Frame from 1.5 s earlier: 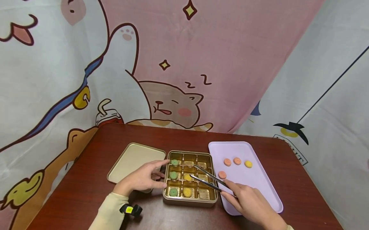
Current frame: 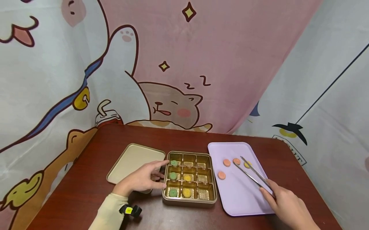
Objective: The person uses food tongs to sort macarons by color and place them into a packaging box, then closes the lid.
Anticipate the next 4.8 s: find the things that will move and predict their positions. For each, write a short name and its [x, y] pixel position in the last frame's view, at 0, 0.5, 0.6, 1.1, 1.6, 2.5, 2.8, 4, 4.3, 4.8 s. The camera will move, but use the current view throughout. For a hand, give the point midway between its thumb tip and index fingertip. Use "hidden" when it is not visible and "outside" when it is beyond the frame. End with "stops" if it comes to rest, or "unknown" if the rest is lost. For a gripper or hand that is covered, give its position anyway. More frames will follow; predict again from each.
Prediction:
metal food tongs: [259, 180] [266, 181] [267, 181] [266, 182] [266, 182] [264, 180] [257, 176] [223, 174] [218, 174] [218, 173]
yellow macaron: [247, 164] [247, 164] [247, 164] [248, 165] [246, 164] [244, 160] [236, 156] [199, 156] [193, 158] [188, 164]
right hand: [267, 186] [275, 188] [275, 189] [274, 190] [273, 189] [271, 186] [264, 182] [228, 180] [223, 181] [223, 177]

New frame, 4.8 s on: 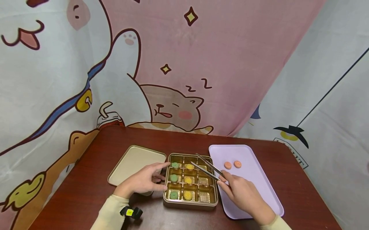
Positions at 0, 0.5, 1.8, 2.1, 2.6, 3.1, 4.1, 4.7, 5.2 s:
metal food tongs: [219, 176] [230, 175] [258, 179] [259, 182] [258, 182] [257, 183] [256, 182] [245, 186] [240, 200]
pink macaron: [238, 164] [238, 164] [238, 164] [238, 164] [238, 164] [236, 164] [234, 162] [221, 168] [212, 184]
right hand: [224, 180] [234, 179] [265, 185] [266, 187] [264, 188] [261, 188] [261, 187] [251, 193] [245, 206]

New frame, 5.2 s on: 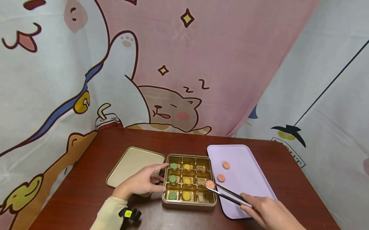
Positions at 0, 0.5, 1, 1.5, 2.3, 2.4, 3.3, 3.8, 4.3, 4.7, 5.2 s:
metal food tongs: [238, 199] [235, 202] [243, 191] [246, 192] [246, 193] [246, 193] [244, 192] [245, 190] [242, 187] [236, 188] [231, 190]
pink macaron: [210, 184] [202, 197] stops
pink macaron: [221, 178] [221, 178] [221, 178] [221, 178] [221, 178] [221, 178] [221, 177] [221, 175] [217, 170] [210, 171] [202, 181]
right hand: [244, 205] [242, 207] [251, 197] [255, 199] [254, 201] [253, 201] [251, 199] [252, 197] [250, 193] [242, 195] [237, 194]

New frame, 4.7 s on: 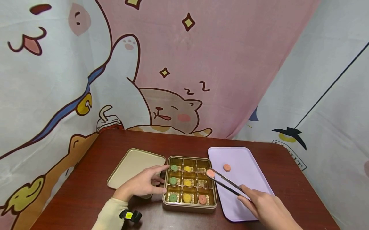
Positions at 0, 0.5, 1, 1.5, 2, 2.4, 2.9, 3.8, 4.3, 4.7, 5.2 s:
metal food tongs: [237, 190] [232, 192] [236, 189] [242, 183] [247, 182] [248, 183] [248, 184] [246, 182] [239, 181] [233, 184] [229, 183]
pink macaron: [210, 173] [203, 183] stops
pink macaron: [227, 167] [227, 167] [227, 167] [227, 167] [227, 167] [227, 167] [227, 167] [224, 163] [215, 162] [209, 165] [201, 169]
right hand: [243, 197] [238, 196] [242, 193] [249, 188] [253, 188] [254, 190] [253, 190] [251, 186] [244, 186] [238, 188] [235, 185]

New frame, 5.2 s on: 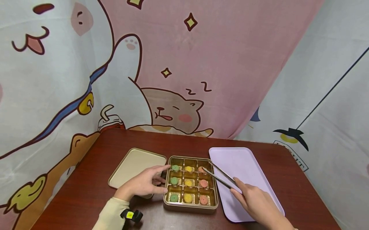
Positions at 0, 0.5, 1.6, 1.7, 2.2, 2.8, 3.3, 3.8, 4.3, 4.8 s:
metal food tongs: [231, 183] [233, 183] [255, 180] [258, 180] [273, 181] [287, 188] [290, 191] stops
right hand: [236, 186] [239, 186] [262, 187] [265, 187] [281, 190] [297, 201] [300, 203] [297, 204] stops

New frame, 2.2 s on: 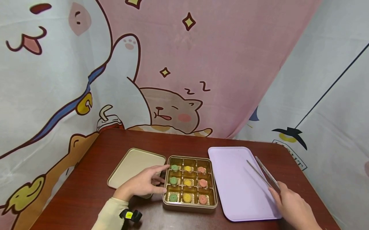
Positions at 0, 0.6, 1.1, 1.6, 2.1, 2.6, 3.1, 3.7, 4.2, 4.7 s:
metal food tongs: [271, 180] [285, 187] [289, 190] [288, 191] [288, 191] [288, 191] [288, 191] [291, 196] stops
left hand: [172, 177] [173, 177] [172, 177] [172, 177] [172, 177] [172, 177] [172, 177] [170, 174] [154, 168] [136, 165]
right hand: [279, 189] [296, 200] [299, 202] [296, 203] [295, 203] [295, 203] [295, 203] [285, 184] [246, 161] [214, 155]

